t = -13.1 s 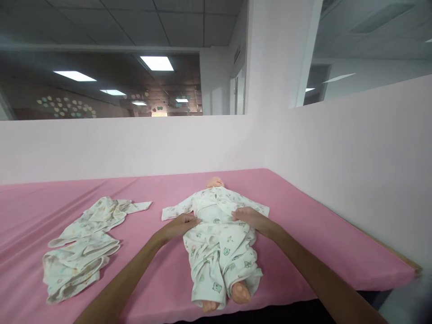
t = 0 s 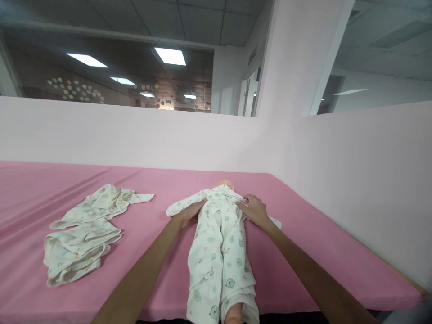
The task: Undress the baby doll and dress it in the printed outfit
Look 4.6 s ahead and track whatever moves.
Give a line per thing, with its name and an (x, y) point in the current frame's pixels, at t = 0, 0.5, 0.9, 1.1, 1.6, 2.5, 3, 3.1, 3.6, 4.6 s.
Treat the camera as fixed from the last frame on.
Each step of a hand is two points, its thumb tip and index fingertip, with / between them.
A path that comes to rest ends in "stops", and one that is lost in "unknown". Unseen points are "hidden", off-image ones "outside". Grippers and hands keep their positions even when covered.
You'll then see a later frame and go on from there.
white printed baby shirt: (222, 194) (225, 196) (226, 195) (225, 195) (225, 196) (224, 197) (224, 196) (224, 197) (223, 200) (222, 207)
right hand: (239, 200)/(243, 198) (206, 206)/(209, 211) (209, 205)/(209, 207) (210, 205)/(211, 208) (215, 204)/(214, 209) (244, 204)/(241, 207) (244, 199)/(242, 203) (245, 195)/(242, 200) (233, 220)/(227, 213) (224, 191)/(223, 193)

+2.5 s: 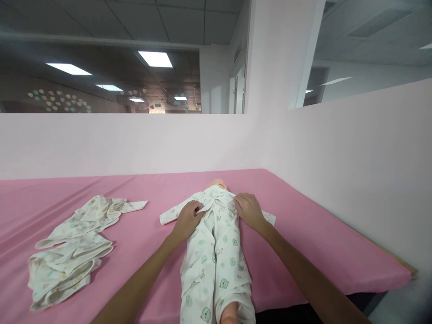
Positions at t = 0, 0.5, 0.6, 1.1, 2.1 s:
white printed baby shirt: (216, 196) (215, 195) (215, 196) (214, 200) (216, 206)
left hand: (204, 209)/(200, 212) (204, 203)/(198, 214) (206, 206)/(201, 214) (203, 217)/(196, 224) (214, 197)/(218, 195)
right hand: (237, 201)/(234, 205) (236, 196)/(234, 200) (236, 192)/(234, 197) (226, 218)/(219, 212) (216, 190)/(216, 193)

